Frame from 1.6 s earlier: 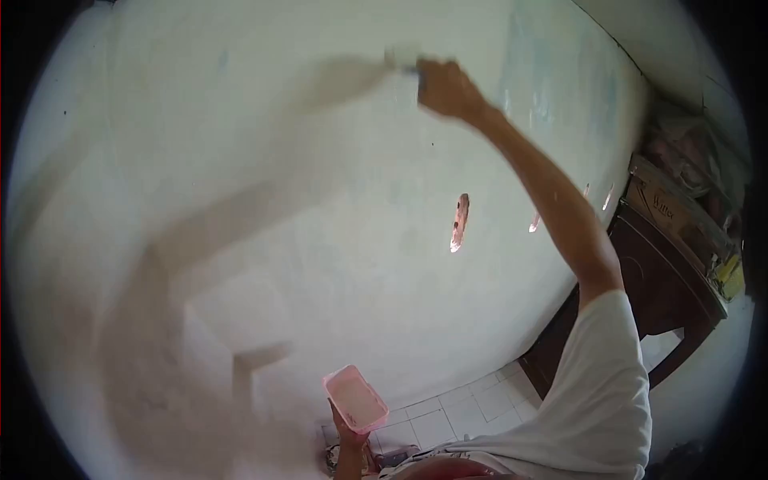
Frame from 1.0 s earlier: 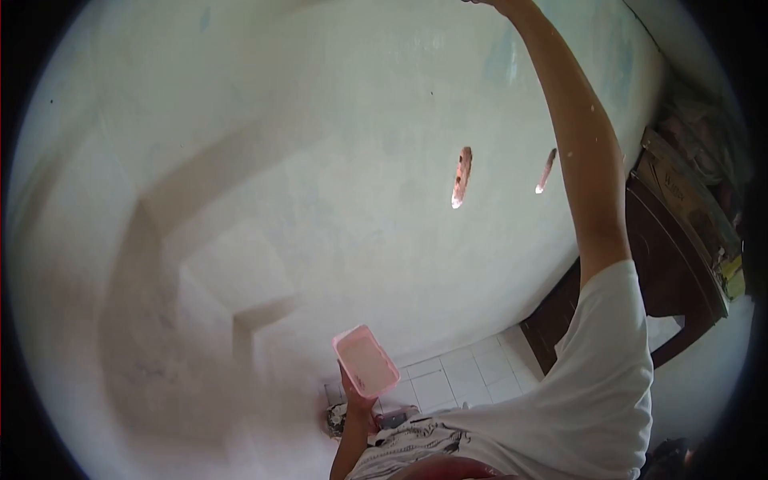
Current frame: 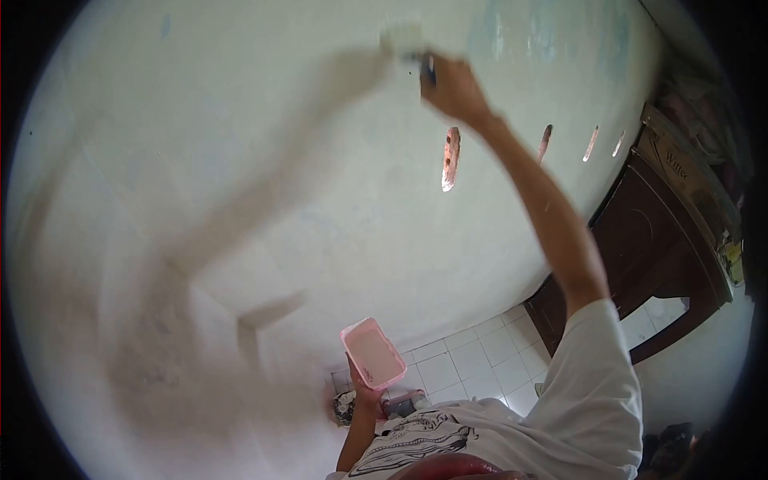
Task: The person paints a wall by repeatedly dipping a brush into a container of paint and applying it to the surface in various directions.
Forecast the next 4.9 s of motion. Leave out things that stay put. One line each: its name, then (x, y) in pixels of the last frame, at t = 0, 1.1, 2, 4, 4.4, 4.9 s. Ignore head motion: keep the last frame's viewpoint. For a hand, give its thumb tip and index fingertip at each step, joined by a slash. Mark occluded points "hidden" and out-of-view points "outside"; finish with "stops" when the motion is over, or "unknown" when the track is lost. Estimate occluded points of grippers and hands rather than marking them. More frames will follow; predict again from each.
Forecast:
pink plastic paint container: (373, 354) (366, 348) stops
blue-handled paintbrush: (413, 54) hidden outside (442, 129) (467, 119) (504, 107)
left hand: (348, 358)/(366, 344) (339, 353)/(356, 339) (337, 352)/(355, 336) (338, 347)/(359, 336) (337, 346)/(354, 331) (339, 343)/(358, 329)
right hand: (426, 71)/(418, 60) outside outside (457, 125)/(448, 118) outside (521, 124)/(512, 96)

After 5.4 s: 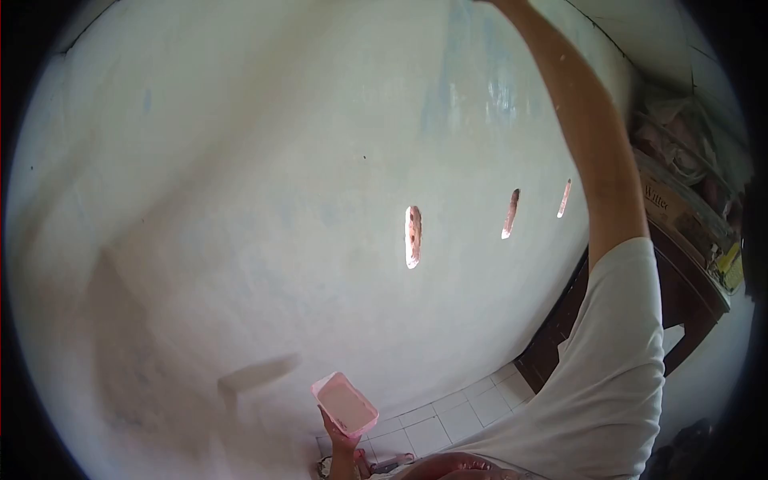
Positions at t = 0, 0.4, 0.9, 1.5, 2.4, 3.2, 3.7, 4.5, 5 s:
pink plastic paint container: (346, 404) (346, 404) (350, 404) (335, 418) (327, 429) (327, 422) (331, 430) (334, 438) (327, 441)
blue-handled paintbrush: (442, 175) (436, 170) (405, 263) (367, 365) (361, 404) (333, 418) (332, 424) (325, 434) (337, 444)
left hand: (321, 406)/(337, 393) (318, 406)/(337, 392) (320, 407)/(338, 395) (312, 415)/(337, 397) (294, 438)/(308, 415) (287, 421)/(310, 401) (290, 426)/(314, 408) (295, 434)/(312, 417) (289, 441)/(311, 422)
right hand: outside (462, 156)/(446, 154) outside (386, 378)/(370, 364) (383, 403)/(369, 397) (352, 420)/(344, 418) (345, 424)/(339, 421) (342, 435)/(339, 436) (345, 437)/(336, 432)

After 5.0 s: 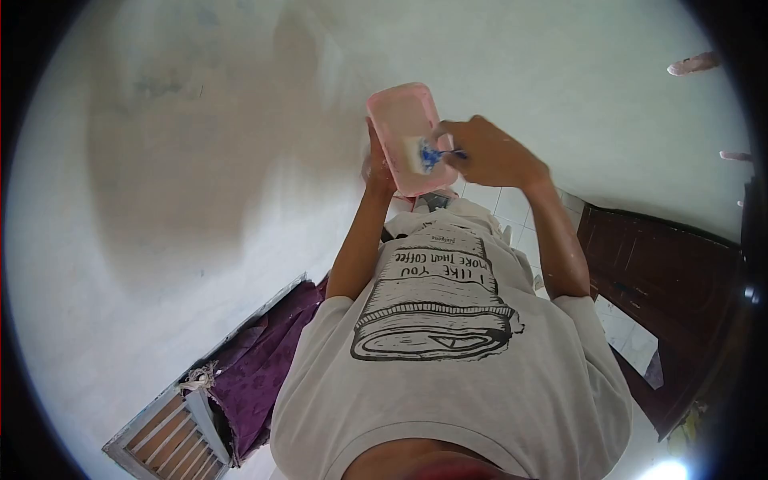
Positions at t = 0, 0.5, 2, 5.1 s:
pink plastic paint container: (410, 139) (410, 148) (450, 130) hidden
blue-handled paintbrush: (432, 155) (433, 137) (636, 88) hidden
left hand: (364, 121)/(404, 107) (407, 140)/(430, 129) (422, 112)/(465, 120) unknown
right hand: (449, 152)/(440, 138) (464, 146)/(450, 134) (639, 126)/(637, 98) unknown

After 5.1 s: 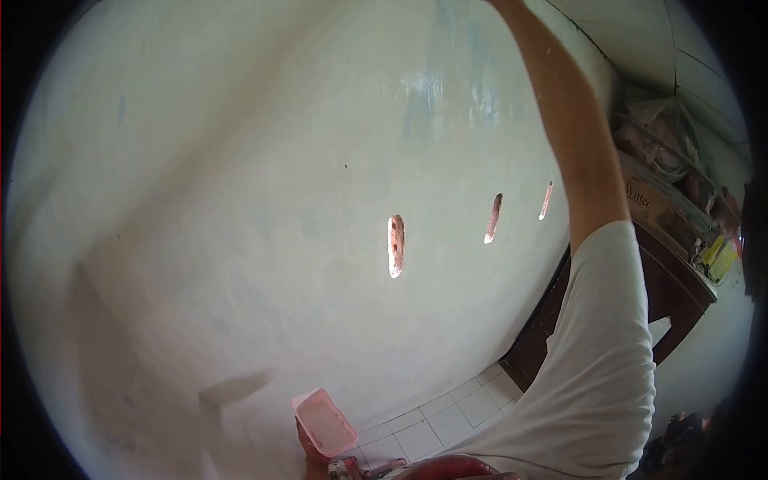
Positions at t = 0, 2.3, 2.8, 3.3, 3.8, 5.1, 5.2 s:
blue-handled paintbrush: hidden (421, 90) (395, 34) (396, 97) (379, 234) (402, 163) (399, 221)
right hand: outside (433, 84)/(436, 83) (406, 46)/(406, 39) (404, 97)/(408, 92) (392, 254)/(389, 238) (409, 175)/(407, 166) (402, 239)/(400, 225)

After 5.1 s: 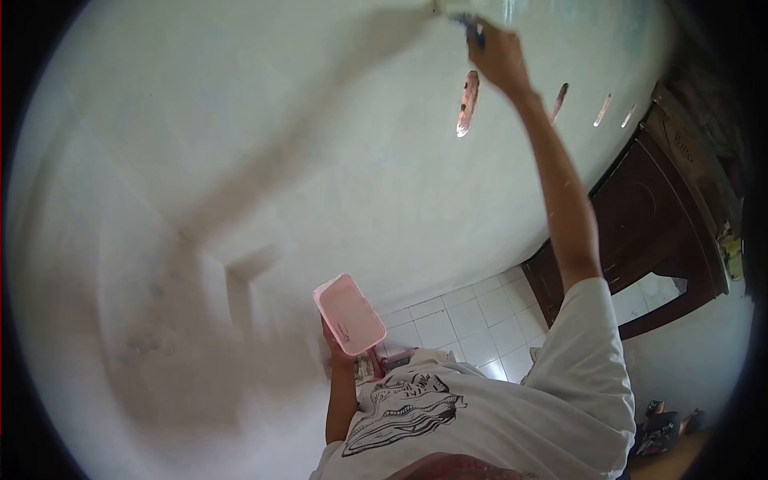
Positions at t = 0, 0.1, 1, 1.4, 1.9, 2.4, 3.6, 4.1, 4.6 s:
pink plastic paint container: (349, 314) (350, 313) (343, 319) (343, 318) (365, 311) (363, 313) stops
blue-handled paintbrush: (461, 18) (451, 85) (428, 189) (465, 64) (432, 216) (430, 159) (444, 95) (454, 110) (433, 219)
left hand: (324, 315)/(345, 295) (326, 314)/(348, 293) (320, 321)/(342, 301) (318, 317)/(340, 298) (343, 308)/(365, 289) (343, 317)/(360, 296) stops
right hand: (469, 32)/(467, 23) (453, 105)/(452, 89) (433, 204)/(430, 192) (471, 80)/(470, 70) (442, 219)/(440, 212) (435, 176)/(435, 161) (450, 99)/(440, 114) (460, 112)/(452, 132) (432, 217)/(431, 228)

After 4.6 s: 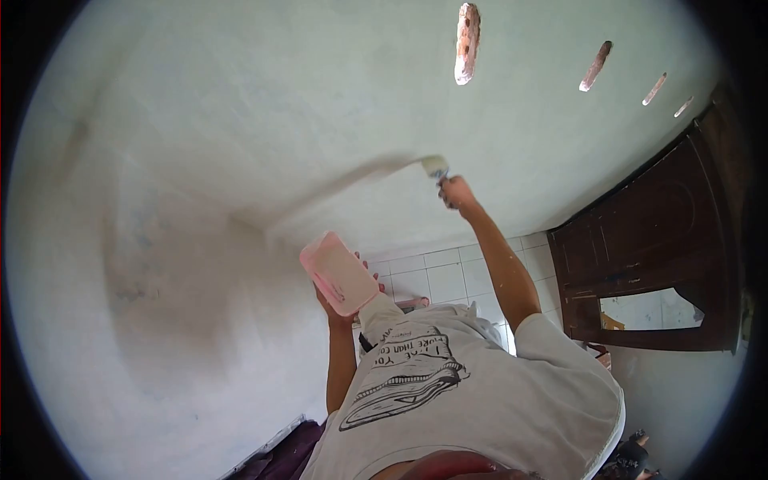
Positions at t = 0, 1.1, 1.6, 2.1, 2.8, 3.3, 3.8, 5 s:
pink plastic paint container: (338, 275) (345, 273) (343, 270) (342, 271) (340, 271) (337, 271) (311, 276) (280, 287)
blue-handled paintbrush: (440, 176) (446, 126) (492, 93) (484, 108) (453, 106) (412, 145) (387, 144) (328, 242)
left hand: (318, 273)/(343, 253) (324, 272)/(348, 252) (323, 268)/(347, 250) (321, 270)/(345, 250) (316, 273)/(341, 248) (314, 273)/(339, 249) (288, 277)/(315, 255) (268, 286)/(282, 263)
right hand: (439, 174)/(437, 187) (450, 136)/(443, 153) (493, 100)/(482, 123) (489, 112)/(480, 136) (456, 114)/(451, 143) (409, 143)/(409, 158) (385, 152)/(388, 168) (329, 248)/(338, 264)

